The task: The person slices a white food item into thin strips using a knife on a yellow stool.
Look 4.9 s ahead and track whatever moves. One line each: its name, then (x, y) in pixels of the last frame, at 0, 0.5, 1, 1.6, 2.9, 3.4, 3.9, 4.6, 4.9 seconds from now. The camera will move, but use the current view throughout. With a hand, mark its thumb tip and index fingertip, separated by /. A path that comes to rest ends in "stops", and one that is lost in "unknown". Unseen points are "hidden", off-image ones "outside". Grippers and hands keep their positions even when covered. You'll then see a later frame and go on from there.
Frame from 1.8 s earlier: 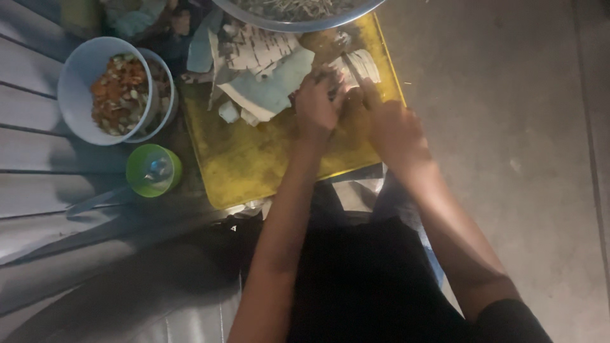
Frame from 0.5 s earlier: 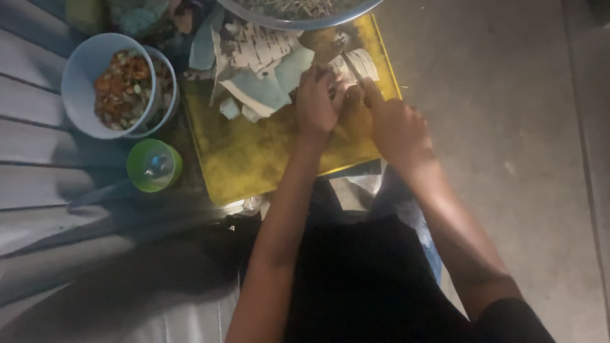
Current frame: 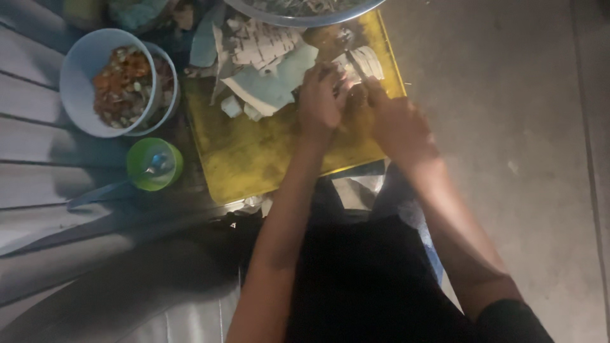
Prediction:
kitchen knife: (364, 79) (374, 101) (379, 104) (365, 80) (371, 99) (381, 113) (365, 82) stops
right hand: (369, 102)/(370, 79) (394, 130)/(377, 97) (395, 131)/(391, 109) (380, 110)/(371, 82) (393, 129)/(372, 90) (405, 141)/(389, 117) (382, 113)/(371, 81) (376, 118)/(368, 85) (378, 113)/(372, 87)

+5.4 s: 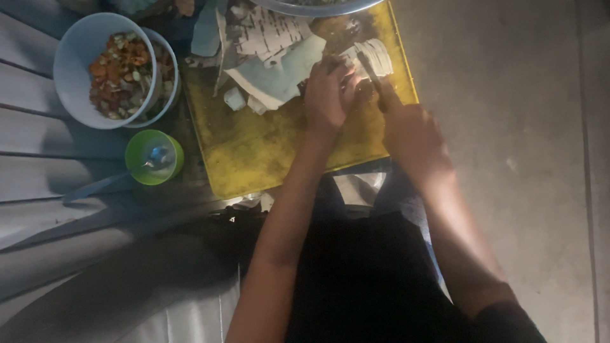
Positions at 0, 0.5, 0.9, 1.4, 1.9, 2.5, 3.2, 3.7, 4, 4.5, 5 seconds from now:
kitchen knife: (376, 81) (382, 93) (390, 105) (383, 75) (374, 73) (379, 93) (394, 94) (373, 78) (373, 78) (374, 75) (377, 87)
right hand: (389, 112)/(382, 85) (396, 119)/(388, 101) (409, 132)/(395, 113) (394, 110)/(385, 83) (386, 104)/(381, 69) (389, 119)/(383, 84) (410, 126)/(395, 93) (391, 109)/(377, 79) (387, 108)/(380, 77) (388, 105)/(376, 77) (387, 113)/(385, 81)

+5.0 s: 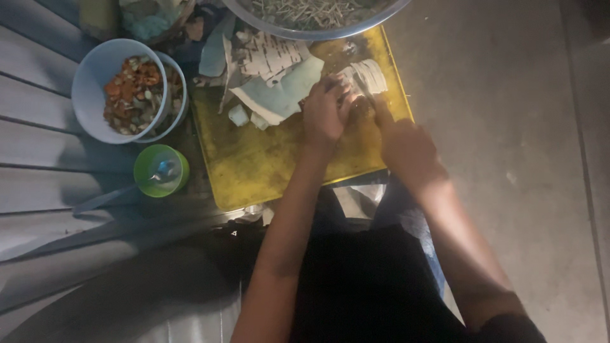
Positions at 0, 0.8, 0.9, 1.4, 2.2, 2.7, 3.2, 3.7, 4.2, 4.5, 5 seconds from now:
kitchen knife: (372, 100) (388, 112) (385, 100) (367, 92) (366, 88) (361, 91) (361, 96) (363, 101) (379, 119) (383, 120) (369, 92)
right hand: (383, 125)/(379, 95) (407, 141)/(393, 113) (404, 130)/(388, 103) (381, 117)/(375, 91) (377, 116)/(376, 89) (369, 110)/(372, 89) (370, 115)/(370, 96) (379, 130)/(371, 98) (389, 146)/(384, 112) (400, 153)/(386, 112) (383, 120)/(373, 93)

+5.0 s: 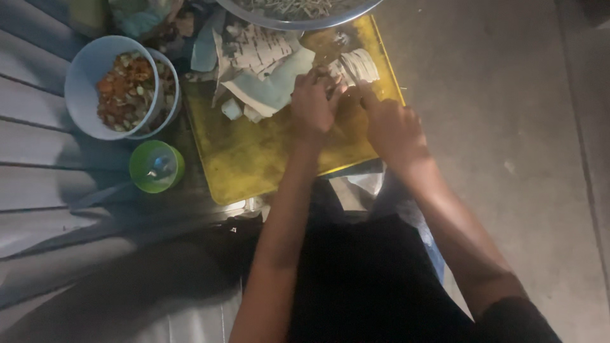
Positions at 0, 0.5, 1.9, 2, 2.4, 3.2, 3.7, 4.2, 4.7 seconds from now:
kitchen knife: (358, 84) (355, 83) (357, 84) (356, 86) (352, 88) (370, 114) (367, 93) (355, 85) (365, 101)
right hand: (373, 111)/(363, 85) (373, 111)/(361, 84) (379, 114)/(364, 84) (374, 118)/(364, 91) (366, 109)/(362, 88) (383, 143)/(380, 113) (386, 121)/(375, 91) (368, 113)/(364, 87) (378, 126)/(372, 97)

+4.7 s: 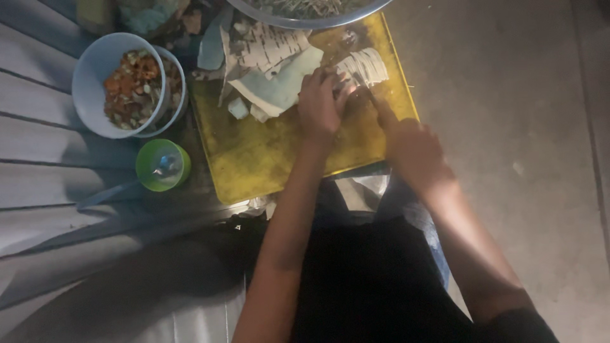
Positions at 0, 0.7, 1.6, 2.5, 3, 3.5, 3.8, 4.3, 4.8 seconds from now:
kitchen knife: (374, 102) (375, 98) (369, 99) (366, 92) (364, 90) (375, 106) (380, 112) (362, 89) (360, 87)
left hand: (349, 88)/(341, 76) (349, 90)/(337, 80) (347, 90)/(342, 77) (341, 90)/(336, 77) (337, 92)/(335, 80) (335, 87)/(329, 78) stops
right hand: (387, 128)/(381, 98) (394, 123)/(381, 95) (380, 129)/(376, 96) (380, 120)/(372, 93) (380, 115)/(368, 90) (399, 131)/(383, 105) (403, 141)/(386, 114) (377, 109)/(369, 80) (381, 114)/(370, 91)

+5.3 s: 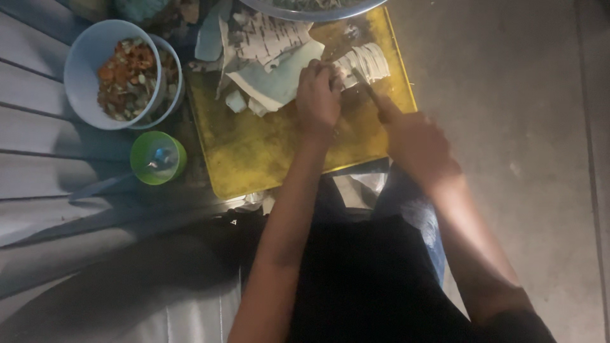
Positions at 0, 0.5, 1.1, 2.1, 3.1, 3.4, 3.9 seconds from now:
kitchen knife: (373, 95) (375, 98) (365, 79) (369, 87) (374, 100) (379, 109) (362, 85)
right hand: (390, 123)/(376, 94) (397, 131)/(388, 112) (384, 107)/(372, 75) (386, 114)/(373, 82) (393, 128)/(377, 91) (401, 140)/(386, 109) (375, 109)/(367, 78)

